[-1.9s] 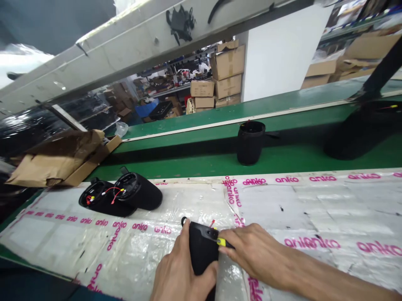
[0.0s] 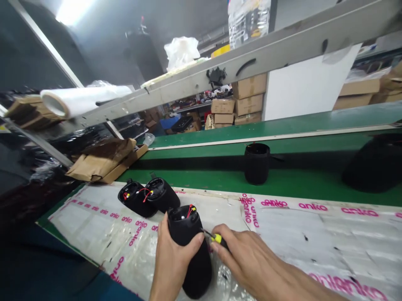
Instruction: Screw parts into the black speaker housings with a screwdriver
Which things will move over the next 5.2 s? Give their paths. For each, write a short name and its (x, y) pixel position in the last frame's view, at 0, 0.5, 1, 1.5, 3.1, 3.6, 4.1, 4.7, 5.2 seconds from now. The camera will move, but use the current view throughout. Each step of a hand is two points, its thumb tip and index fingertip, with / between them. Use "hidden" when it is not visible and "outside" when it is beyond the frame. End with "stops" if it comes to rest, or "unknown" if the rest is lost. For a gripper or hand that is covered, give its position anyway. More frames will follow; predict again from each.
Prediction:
yellow and black utility knife: (218, 239) (202, 240) (207, 242) (204, 256) (247, 157) (245, 230) (241, 262) (237, 266) (242, 271)
black speaker housing: (191, 249) (185, 253) (188, 250) (177, 256) (183, 200) stops
black speaker housing: (257, 163) (257, 163) (257, 163) (257, 163) (233, 171) (212, 273) (221, 268) (221, 264) (224, 258)
left hand: (197, 231)/(172, 210) (191, 234)/(163, 219) (198, 236)/(161, 222) (184, 243)/(148, 232) (190, 226)/(165, 220) (227, 267)/(202, 222) (222, 268)/(208, 239) (224, 269)/(214, 244) (228, 270)/(214, 244)
right hand: (217, 244)/(217, 244) (209, 246)/(208, 250) (218, 249)/(213, 254) (206, 260)/(204, 261) (240, 165)/(241, 162) (237, 243)/(233, 227) (242, 271)/(245, 271) (236, 272)/(241, 271) (250, 279)/(243, 274)

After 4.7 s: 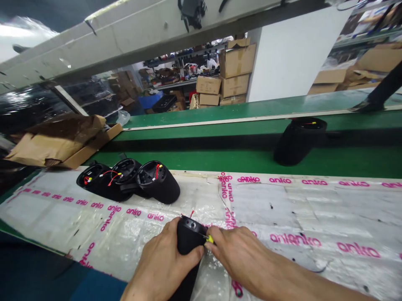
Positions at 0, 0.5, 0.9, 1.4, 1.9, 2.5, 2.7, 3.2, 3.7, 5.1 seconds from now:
yellow and black utility knife: (210, 239) (214, 243) (211, 243) (208, 235) (208, 238) (209, 240) (205, 235) (214, 221) (221, 225) (214, 223)
black speaker housing: (190, 244) (194, 239) (194, 236) (194, 246) (192, 243) (191, 234) (188, 237) (193, 236) (200, 241) (200, 232)
left hand: (196, 244)/(188, 223) (200, 245)/(189, 223) (198, 241)/(184, 220) (197, 244)/(182, 219) (198, 243)/(181, 219) (199, 241)/(181, 218) (198, 241)/(181, 219) (195, 236)/(177, 207) (200, 247)/(182, 212) (197, 245)/(182, 209)
right hand: (209, 245)/(213, 244) (221, 248)/(215, 245) (231, 265)/(219, 253) (208, 241)/(213, 242) (207, 243)/(212, 243) (219, 256)/(214, 252) (206, 242)/(210, 243) (210, 227)/(206, 218) (218, 229)/(221, 232) (214, 229)/(219, 227)

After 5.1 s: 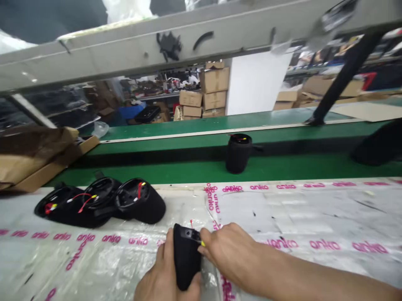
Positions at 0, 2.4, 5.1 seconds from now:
yellow and black utility knife: (202, 242) (233, 214) (271, 146)
black speaker housing: (187, 258) (21, 212) (21, 212)
black speaker housing: (239, 153) (191, 236) (168, 188)
left hand: (185, 271)/(168, 231) (173, 275)/(170, 216) unknown
right hand: (203, 249)/(208, 246) (210, 206)/(213, 203) (261, 151)/(267, 149)

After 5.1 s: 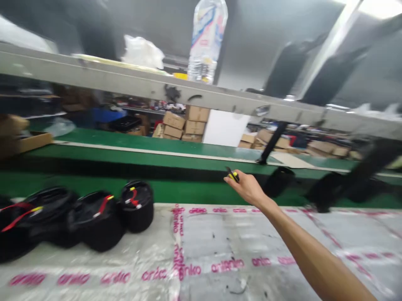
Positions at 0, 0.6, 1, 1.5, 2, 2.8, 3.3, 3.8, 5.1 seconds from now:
yellow and black utility knife: (234, 176) (280, 174) (223, 219) (171, 278) (166, 286) (164, 292) (165, 286) (163, 286) (158, 288)
black speaker housing: (278, 181) (277, 178) (195, 238) outside (147, 292) (145, 289) (141, 291) stops
right hand: (227, 178)/(232, 178) (275, 177)/(279, 177) (211, 225)/(219, 228) (171, 287)/(170, 283) (164, 289)/(168, 296) (168, 294)/(168, 290) (161, 290)/(165, 287) (157, 293)/(165, 294) (166, 288)/(166, 293)

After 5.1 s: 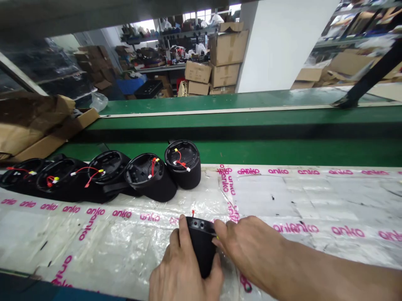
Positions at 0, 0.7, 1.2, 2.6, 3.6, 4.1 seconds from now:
black speaker housing: (202, 247) (200, 247) (201, 246) (196, 246) (194, 244) (200, 245)
left hand: (204, 251)/(181, 216) (201, 251)/(180, 217) (203, 248)/(181, 217) (199, 249)/(176, 218) (194, 250)/(175, 216) (200, 249)/(178, 218)
right hand: (223, 238)/(224, 242) (214, 238)/(222, 241) (218, 239)/(221, 242) (211, 239)/(220, 243) (209, 238)/(214, 240) (220, 240)/(224, 244)

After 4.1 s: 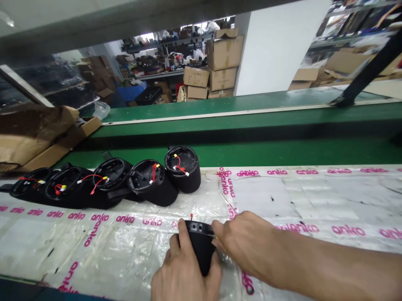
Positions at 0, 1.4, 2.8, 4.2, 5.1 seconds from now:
yellow and black utility knife: (215, 237) (220, 232) (212, 229) (243, 211) (218, 235)
right hand: (220, 243)/(224, 246) (216, 235)/(223, 240) (214, 232)/(220, 233) (235, 219)/(230, 220) (216, 238)/(222, 244)

